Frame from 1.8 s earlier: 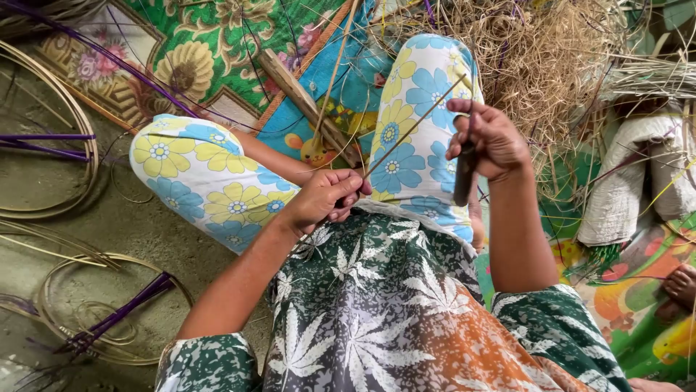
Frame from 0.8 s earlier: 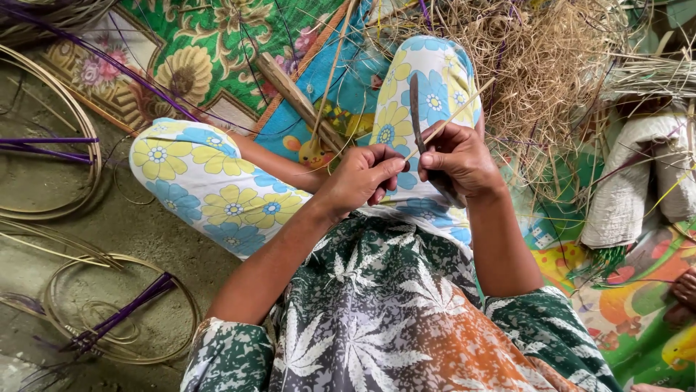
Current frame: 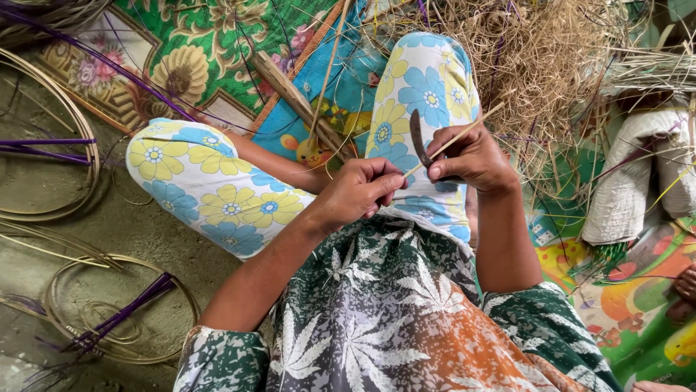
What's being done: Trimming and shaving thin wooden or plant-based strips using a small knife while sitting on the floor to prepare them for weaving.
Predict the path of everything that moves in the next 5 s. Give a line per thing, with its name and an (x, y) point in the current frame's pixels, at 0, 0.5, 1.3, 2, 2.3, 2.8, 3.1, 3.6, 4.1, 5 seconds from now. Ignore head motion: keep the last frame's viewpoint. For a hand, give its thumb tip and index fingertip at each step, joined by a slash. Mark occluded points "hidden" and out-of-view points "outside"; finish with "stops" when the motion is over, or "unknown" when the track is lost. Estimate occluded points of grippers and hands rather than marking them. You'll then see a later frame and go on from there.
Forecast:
small curved knife with wooden handle: (424, 156) (459, 137) (473, 123) (461, 116) (464, 116) (465, 112) (466, 110) (523, 93) (542, 125) (470, 111)
thin pale rattan strip: (427, 160) (415, 175) (411, 91) (420, 84) (418, 87) (410, 99) (388, 117) (280, 102) (339, 100) (427, 96)
left hand: (401, 177)/(400, 184) (385, 193)/(385, 198) (400, 104)/(401, 99) (410, 94)/(411, 90) (402, 100)/(406, 96) (395, 115)/(395, 115) (381, 132)/(380, 133) (298, 127)/(295, 124) unknown
right hand: (430, 177)/(431, 155) (462, 162)/(464, 143) (449, 115)/(462, 104) (435, 104)/(443, 104) (438, 101)/(445, 101) (446, 99)/(451, 103) (447, 97)/(452, 102) (547, 50)/(534, 60) (580, 104)/(567, 91) (445, 103)/(448, 96)

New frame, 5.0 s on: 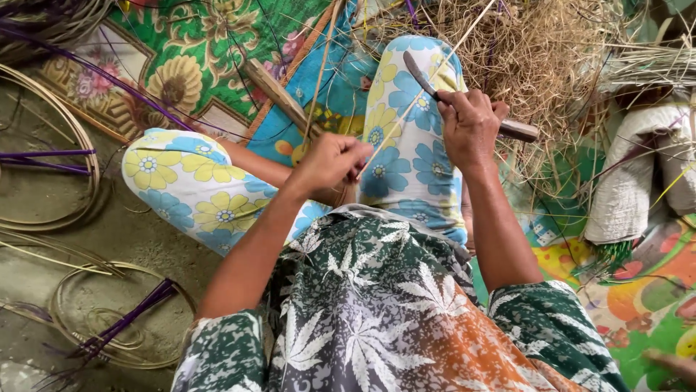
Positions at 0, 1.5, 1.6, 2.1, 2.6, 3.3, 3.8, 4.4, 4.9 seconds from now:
thin pale rattan strip: (419, 96) (437, 88) (436, 87) (423, 98) (400, 121) (369, 154) (410, 101) (387, 130) (358, 168)
left hand: (368, 147)/(368, 160) (391, 132)/(392, 141) (386, 138)/(388, 146) (343, 179)/(345, 185) (301, 226)/(306, 231) (368, 153)/(369, 158) (411, 103)/(411, 107) (382, 133)/(385, 136) (351, 174)/(354, 173)

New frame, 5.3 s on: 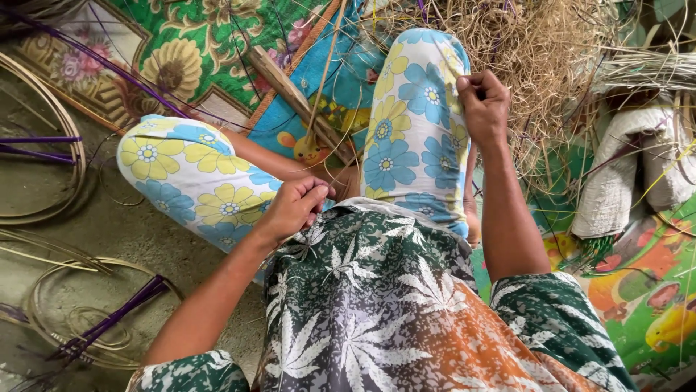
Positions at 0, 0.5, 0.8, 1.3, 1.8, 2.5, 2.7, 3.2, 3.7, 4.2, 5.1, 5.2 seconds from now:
small curved knife with wooden handle: (476, 91) (464, 98) (463, 99) (461, 99) (463, 98) (463, 96) (501, 79) (462, 92) stops
thin pale rattan strip: (321, 194) (362, 147) (399, 95) (415, 79) (405, 99) (366, 142) (344, 156) (411, 91) (406, 96) (392, 114) (376, 131) (396, 118)
left hand: (326, 191)/(331, 196) (355, 160)/(354, 157) (385, 107)/(389, 107) (406, 90)/(411, 92) (388, 113)/(394, 113) (347, 158)/(353, 159) (341, 165)/(339, 166) (408, 96)/(408, 101) (404, 94)/(404, 101) (390, 113)/(387, 120) (376, 135)/(376, 140) (394, 121)/(393, 127)
right hand: (456, 80)/(459, 88) (442, 84)/(448, 84) (440, 89)/(448, 87) (436, 89)/(445, 91) (438, 87)/(446, 93) (444, 81)/(451, 88) (486, 69)/(489, 77) (442, 85)/(447, 86) (437, 85)/(446, 90) (438, 82)/(447, 88) (448, 78)/(457, 85) (441, 83)/(450, 87)

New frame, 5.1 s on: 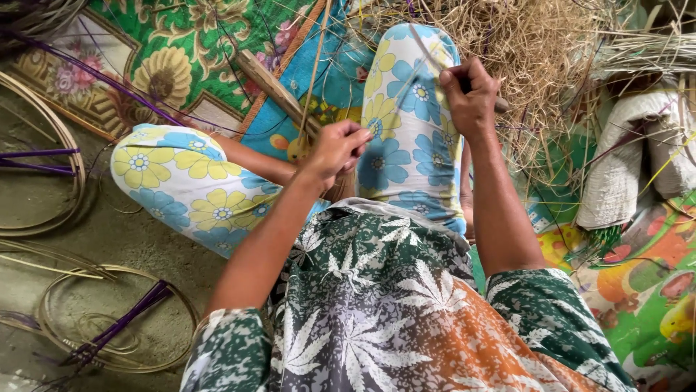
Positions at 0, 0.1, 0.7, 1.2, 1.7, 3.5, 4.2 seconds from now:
small curved knife with wooden handle: (457, 79) (454, 84) (452, 84) (458, 81) (450, 88) (531, 81) (456, 89)
thin pale rattan strip: (368, 131) (386, 116) (380, 126) (353, 153) (411, 92) hidden (416, 68)
left hand: (367, 135)/(368, 139) (385, 120)/(385, 126) (378, 130)/(375, 135) (348, 157)/(346, 161) (407, 100)/(405, 106) unknown
right hand: (438, 73)/(447, 79) (431, 79)/(440, 82) (430, 77)/(440, 83) (437, 69)/(445, 75) (430, 87)/(439, 91) (511, 63)/(518, 76) (427, 76)/(440, 79)

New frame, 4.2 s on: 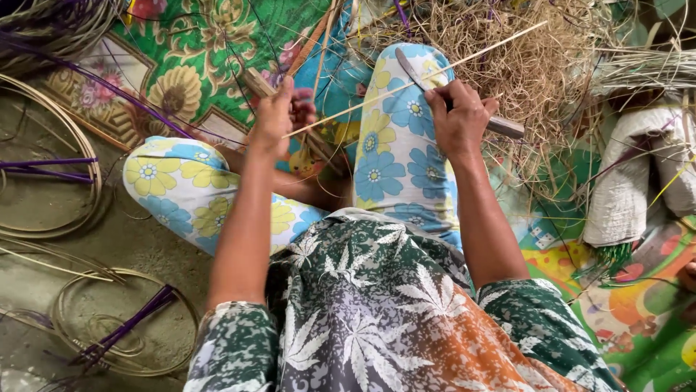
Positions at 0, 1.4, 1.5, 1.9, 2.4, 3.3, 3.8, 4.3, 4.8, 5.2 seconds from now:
thin pale rattan strip: (413, 83) (410, 99) (408, 100) (394, 111) (375, 131) (392, 107) (404, 89) (399, 103) (408, 92) (401, 101)
left hand: (297, 81)/(312, 93) (384, 124)/(382, 131) (381, 128)/(379, 135) (359, 150)/(360, 155) (325, 182)/(331, 180) (341, 187)/(310, 145) (395, 100)/(394, 102) (388, 116)/(392, 118) (395, 106)/(401, 106) (389, 117)/(394, 118)

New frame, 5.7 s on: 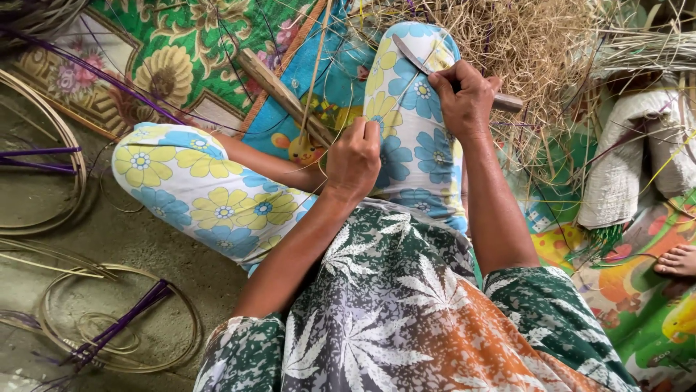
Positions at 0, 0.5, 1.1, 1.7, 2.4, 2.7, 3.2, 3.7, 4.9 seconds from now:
thin pale rattan strip: (377, 124) (358, 151) (368, 127) (404, 82) (409, 82) (402, 90) (404, 88) (396, 102) (366, 142)
left hand: (370, 133)/(372, 137) (343, 159)/(350, 166) (364, 137)/(360, 139) (359, 132)/(358, 136) (392, 107)/(387, 108) (377, 126)/(374, 127) (382, 118)/(382, 115) (368, 143)/(364, 146) (295, 232)/(292, 238)
right hand: (430, 74)/(437, 82) (430, 73)/(438, 80) (447, 65)/(454, 77) (428, 76)/(438, 82) (426, 80)/(435, 87) (430, 76)/(438, 82) (429, 79)/(437, 83) (431, 77)/(439, 82) (433, 73)/(442, 78)

